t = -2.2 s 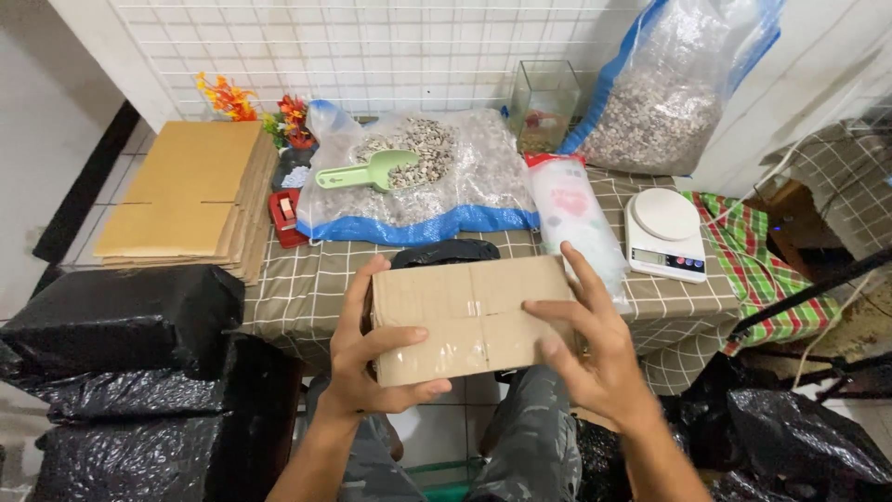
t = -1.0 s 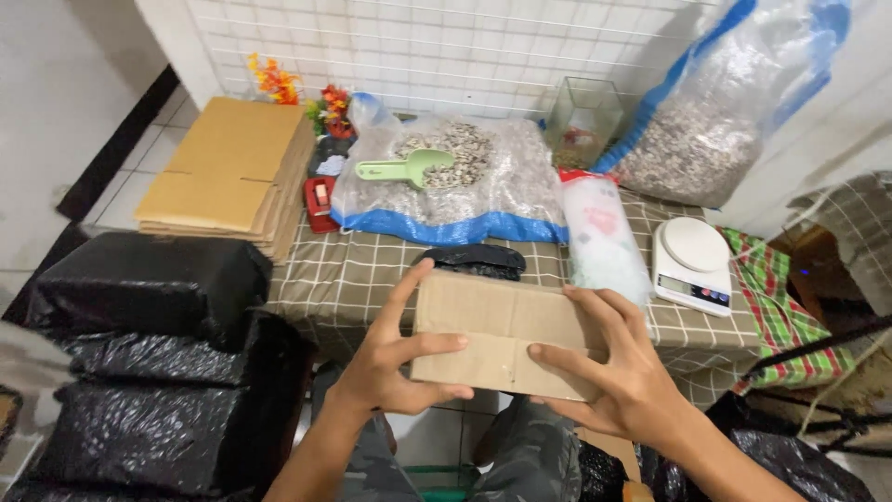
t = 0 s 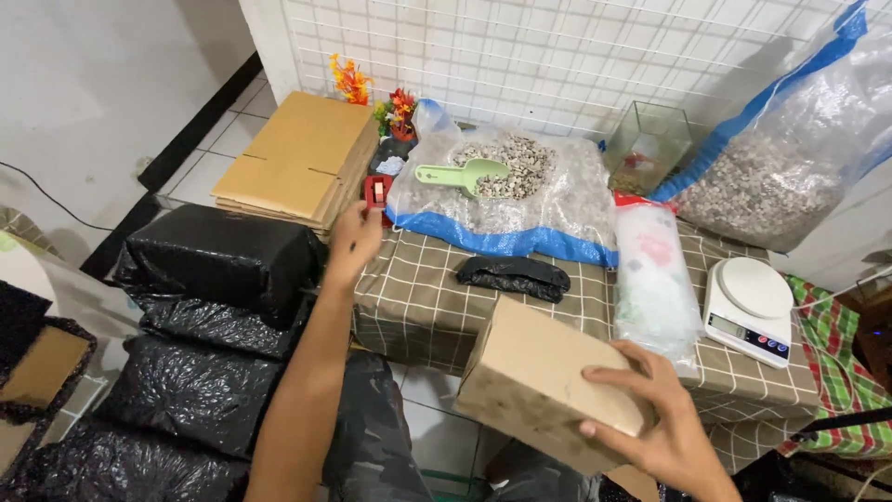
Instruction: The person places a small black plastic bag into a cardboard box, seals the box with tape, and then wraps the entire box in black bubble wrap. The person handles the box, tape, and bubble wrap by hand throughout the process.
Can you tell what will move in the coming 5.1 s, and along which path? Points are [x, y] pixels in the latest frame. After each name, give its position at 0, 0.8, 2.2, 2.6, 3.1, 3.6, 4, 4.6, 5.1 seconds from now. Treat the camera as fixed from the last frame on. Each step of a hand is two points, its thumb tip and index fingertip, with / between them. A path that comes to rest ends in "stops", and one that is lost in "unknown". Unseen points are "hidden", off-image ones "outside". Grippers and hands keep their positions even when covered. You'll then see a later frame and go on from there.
small brown cardboard box: [551, 383] [532, 414] [512, 408] [526, 408] [580, 369] [595, 368] [600, 371] [633, 375] [633, 371]
piece of clear tape: hidden hidden hidden hidden hidden hidden hidden [541, 356] [617, 409]
left hand: [373, 212]/[370, 208] [360, 201]/[367, 203] [365, 204]/[371, 216] [365, 212]/[369, 222] [367, 219]/[374, 233] [364, 213]/[369, 229] [384, 211]/[390, 225] [534, 366]/[543, 355] [618, 409]/[614, 363]
right hand: [582, 437]/[583, 380] [558, 470]/[559, 420] [539, 463]/[541, 416] [552, 465]/[555, 411] [598, 442]/[608, 393] [607, 448]/[625, 412] [611, 449]/[626, 413] [633, 445]/[643, 410] [630, 446]/[640, 411]

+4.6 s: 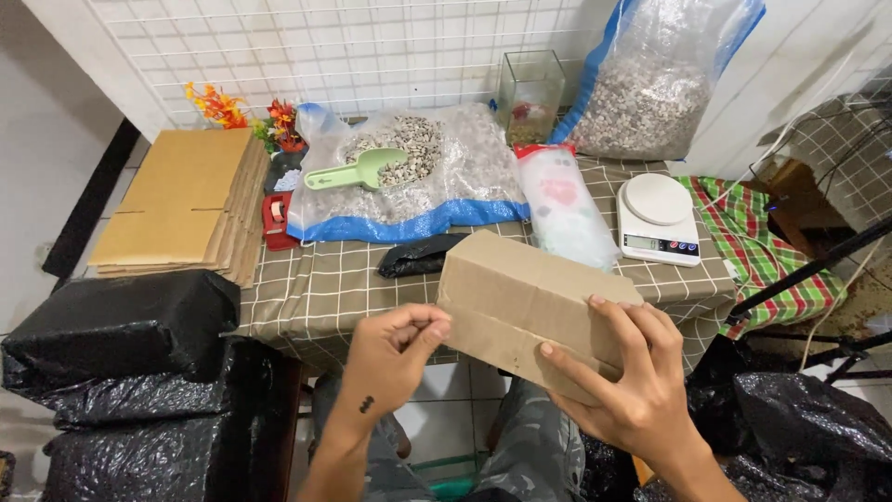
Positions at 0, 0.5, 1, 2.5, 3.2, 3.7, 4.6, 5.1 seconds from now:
small brown cardboard box: [537, 314] [537, 310] [530, 310] [538, 323] [537, 348] [538, 353] [586, 303] [600, 302]
piece of clear tape: [449, 322] [520, 350] [519, 338] [527, 336] [528, 354] [527, 374] hidden hidden
left hand: [445, 333]/[451, 321] [520, 350]/[510, 309] [520, 344]/[500, 329] [518, 331]/[495, 284] [537, 354]/[523, 296] [533, 383]/[524, 309] [379, 335]/[368, 286] [435, 274]/[442, 235]
right hand: [555, 377]/[547, 343] [552, 378]/[546, 345] [545, 378]/[540, 345] [561, 388]/[553, 349] [548, 417]/[544, 369] [552, 418]/[544, 374] [665, 301]/[632, 303] [640, 322]/[604, 331]

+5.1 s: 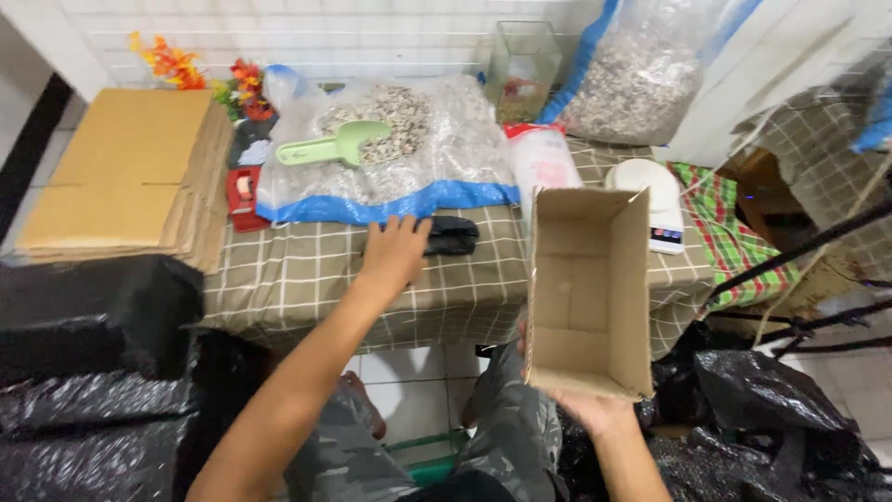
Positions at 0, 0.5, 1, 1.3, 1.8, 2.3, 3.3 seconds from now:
small brown cardboard box: [588, 293] [578, 311] [486, 284] [456, 295] [456, 294] [398, 230] [409, 242]
small black plastic bag: [435, 236] [445, 223] [424, 238] [472, 299] [387, 237] stops
left hand: [418, 261]/[426, 221] [410, 240]/[415, 233] [412, 229]/[418, 231] [470, 281]/[446, 286] [434, 226]/[385, 161] [317, 222]/[308, 191] [322, 238]/[325, 220]
right hand: [628, 314]/[592, 323] [615, 350]/[565, 341] [538, 314]/[476, 306] [516, 316]/[450, 311] [498, 316]/[421, 333] [505, 197]/[451, 245] [383, 223]/[383, 231]

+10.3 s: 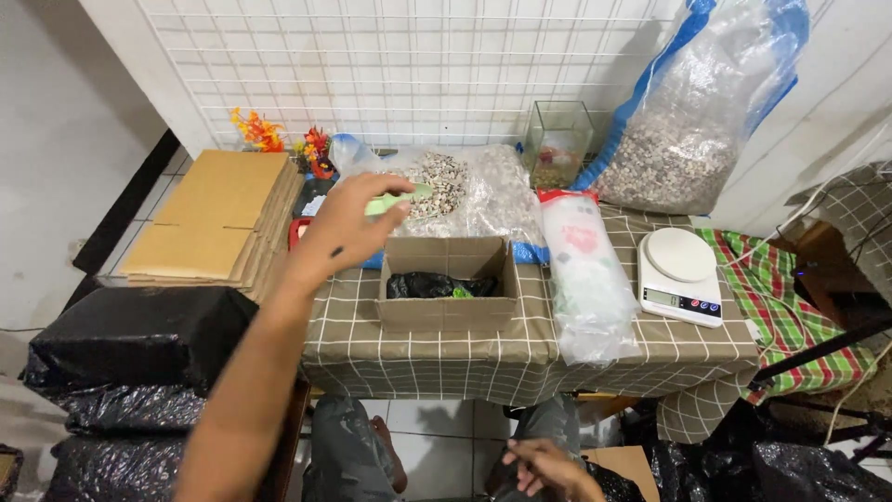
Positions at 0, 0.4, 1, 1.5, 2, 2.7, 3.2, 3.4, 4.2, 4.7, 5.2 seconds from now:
left hand: [402, 211]/[409, 189] [412, 296]/[402, 251] [410, 281]/[400, 250] [411, 289]/[413, 276] [425, 293]/[421, 258] [419, 294]/[414, 267] [419, 293]/[412, 263] [416, 286]/[413, 261] [412, 288]/[412, 258] [406, 286]/[411, 260] [379, 272]/[397, 255]
right hand: [511, 441]/[505, 464] [486, 326]/[504, 272] [496, 282]/[498, 250] [502, 287]/[498, 278] [492, 287]/[485, 260] [492, 290]/[513, 265] [460, 331]/[461, 258] [460, 328]/[461, 262] [458, 322]/[459, 265] [456, 320]/[458, 272] [455, 318]/[457, 274]

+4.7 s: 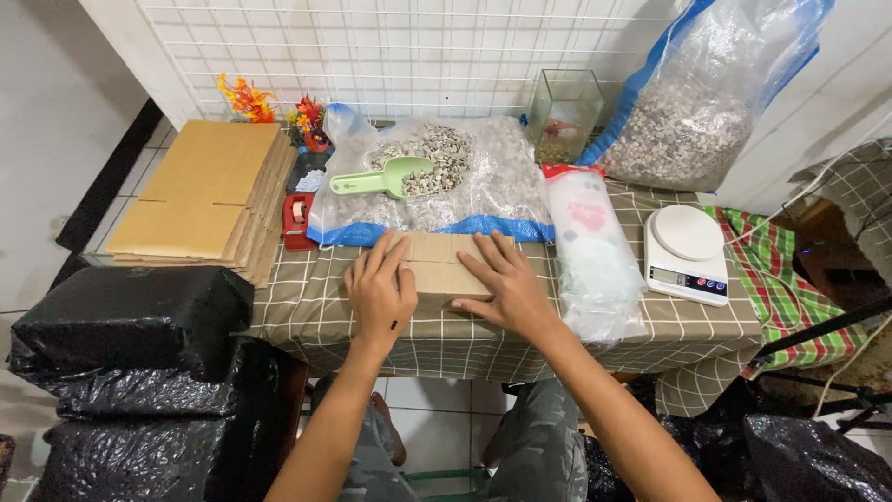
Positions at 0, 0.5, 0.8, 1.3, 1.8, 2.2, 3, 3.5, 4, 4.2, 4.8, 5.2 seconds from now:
left hand: [403, 268]/[408, 240] [374, 253]/[393, 235] [374, 263]/[374, 230] [396, 269]/[385, 235] [408, 265]/[399, 232] [401, 270]/[386, 219] [394, 256]/[413, 239] [400, 256]/[405, 222] [398, 258]/[408, 229] [402, 253]/[408, 231] [402, 252]/[401, 235] [410, 256]/[402, 236]
right hand: [454, 302]/[457, 254] [454, 301]/[456, 255] [454, 301]/[455, 255] [454, 302]/[456, 255] [474, 275]/[466, 255] [491, 262]/[481, 236] [492, 266]/[478, 237] [472, 269]/[473, 240] [483, 271]/[471, 233] [456, 268]/[467, 230] [434, 305]/[446, 240] [432, 305]/[458, 234]

